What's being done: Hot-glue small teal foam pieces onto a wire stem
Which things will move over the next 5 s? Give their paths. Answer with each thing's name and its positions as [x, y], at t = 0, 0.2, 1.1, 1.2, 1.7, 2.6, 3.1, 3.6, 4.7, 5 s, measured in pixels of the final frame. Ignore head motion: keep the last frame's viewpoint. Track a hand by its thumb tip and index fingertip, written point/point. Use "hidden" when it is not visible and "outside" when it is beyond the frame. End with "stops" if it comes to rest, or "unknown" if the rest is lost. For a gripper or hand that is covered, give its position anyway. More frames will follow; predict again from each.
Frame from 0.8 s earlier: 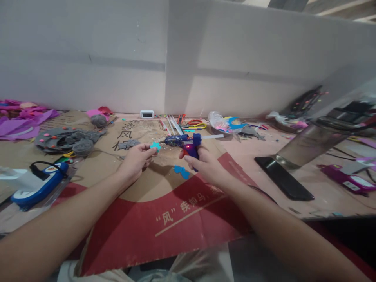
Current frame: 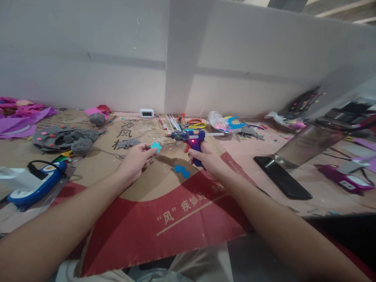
blue hot glue gun: [192, 139] [192, 139] [192, 139] [192, 139] [188, 142] [188, 146] [184, 150] [194, 150] stops
right hand: [188, 150]/[190, 147] [188, 150]/[190, 147] [188, 151]/[189, 148] [188, 151]/[188, 149] [184, 154]/[183, 151] [185, 156]/[186, 153] [188, 150]/[187, 144] outside [163, 158]/[164, 154] [169, 151]/[174, 160]

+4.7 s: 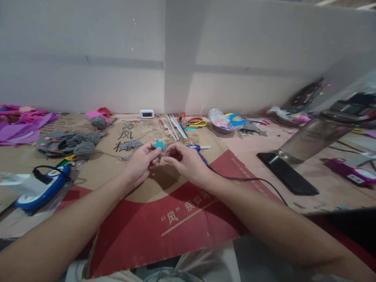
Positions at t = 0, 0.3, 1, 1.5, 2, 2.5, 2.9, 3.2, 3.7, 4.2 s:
blue hot glue gun: [196, 148] [196, 148] [196, 148] [196, 148] [196, 148] [189, 150] [195, 140] [196, 137] [194, 137] [192, 138]
teal foam star: [160, 146] [161, 147] [169, 153] [162, 147] [161, 146] [159, 147] [158, 146] [157, 146] [165, 142] [161, 143]
left hand: [165, 148]/[159, 150] [165, 149]/[159, 151] [173, 157]/[168, 159] [166, 148]/[158, 154] [166, 150]/[158, 151] [164, 152]/[160, 149] [160, 149]/[155, 149] [160, 149]/[154, 147] [169, 145]/[162, 146] [164, 145]/[158, 147]
right hand: [165, 158]/[166, 154] [170, 151]/[176, 160] [175, 143]/[183, 163] [166, 158]/[168, 150] [170, 151]/[177, 166] [194, 158]/[196, 158] [197, 153]/[197, 149] [191, 151]/[189, 148] [188, 150]/[188, 148] [186, 151]/[189, 150]

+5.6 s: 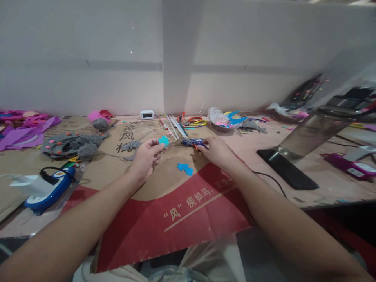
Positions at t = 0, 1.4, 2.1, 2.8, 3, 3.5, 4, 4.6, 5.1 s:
teal foam star: [164, 141] [168, 146] [159, 149] [162, 166] stops
grey yarn strand: hidden hidden [151, 207] [154, 189] [154, 183] hidden hidden hidden hidden
left hand: [167, 144]/[160, 145] [172, 150]/[165, 153] [159, 153]/[160, 154] [172, 152]/[171, 155] [174, 151]/[174, 161] [175, 151]/[172, 157] [178, 152]/[176, 158] [178, 155]/[178, 160] [176, 152]/[174, 158]
right hand: [199, 144]/[203, 143] [172, 154]/[181, 162] [166, 216]/[169, 214] [166, 174]/[165, 175] [174, 163]/[170, 165] [176, 153]/[175, 152] [176, 152]/[178, 156] [177, 150]/[186, 164] [177, 152]/[178, 156]

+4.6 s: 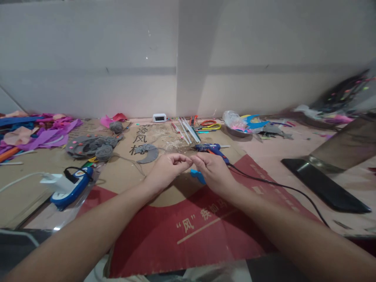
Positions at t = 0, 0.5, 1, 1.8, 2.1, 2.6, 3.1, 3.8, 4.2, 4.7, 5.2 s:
grey yarn strand: hidden hidden hidden hidden hidden [160, 171] [164, 175] [180, 167] hidden hidden hidden
left hand: [193, 161]/[192, 166] [191, 158]/[188, 164] [192, 164]/[189, 166] [192, 159]/[186, 164] [194, 161]/[188, 166] [169, 138]/[167, 147] [181, 155]/[175, 161] [183, 169]/[178, 173] [179, 173]/[176, 176] [179, 174]/[177, 175] [180, 171]/[178, 174]
right hand: [191, 156]/[201, 170] [192, 158]/[192, 162] [192, 158]/[201, 168] [192, 156]/[195, 163] [192, 155]/[200, 166] [178, 168]/[177, 162] [179, 175]/[178, 171] [184, 167]/[182, 168] [189, 160]/[185, 159] [189, 143]/[187, 146] [191, 136]/[188, 138]

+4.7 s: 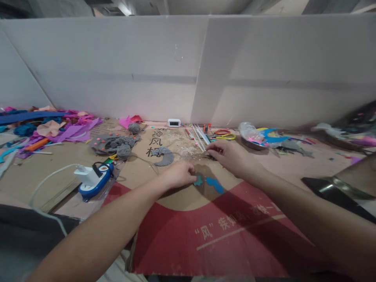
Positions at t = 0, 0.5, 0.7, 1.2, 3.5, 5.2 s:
left hand: [196, 179]/[193, 180] [197, 176]/[195, 179] [197, 172]/[194, 176] [198, 166]/[196, 170] unknown
right hand: [209, 150]/[206, 152] [209, 143]/[205, 144] [204, 142]/[200, 142] [195, 142]/[192, 140] [199, 186]/[198, 189] [201, 192]/[198, 195]

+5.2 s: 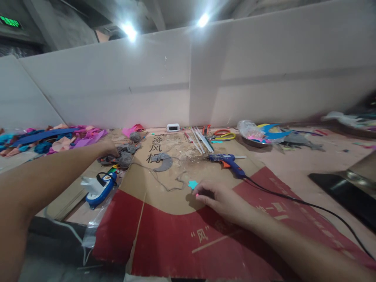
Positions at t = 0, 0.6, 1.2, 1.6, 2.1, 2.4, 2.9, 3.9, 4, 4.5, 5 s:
blue hot glue gun: [227, 161] [227, 161] [227, 161] [227, 161] [227, 161] [227, 161] [227, 157] [222, 146] [222, 147] [219, 150] [220, 149]
grey felt crescent with dangling hearts: hidden [110, 121] [125, 88] [179, 136] [182, 145] [181, 147] [179, 146] [185, 151] [185, 151] [186, 152] [188, 153]
left hand: [122, 152]/[117, 146] [107, 121]/[107, 117] [128, 100]/[126, 91] [180, 142]/[179, 137] [179, 148]/[181, 146] [183, 150]/[181, 150] [181, 148]/[180, 149] [188, 154]/[187, 155] stops
right hand: [196, 196]/[194, 199] [197, 199]/[195, 201] [202, 188]/[197, 189] [211, 173]/[207, 175] unknown

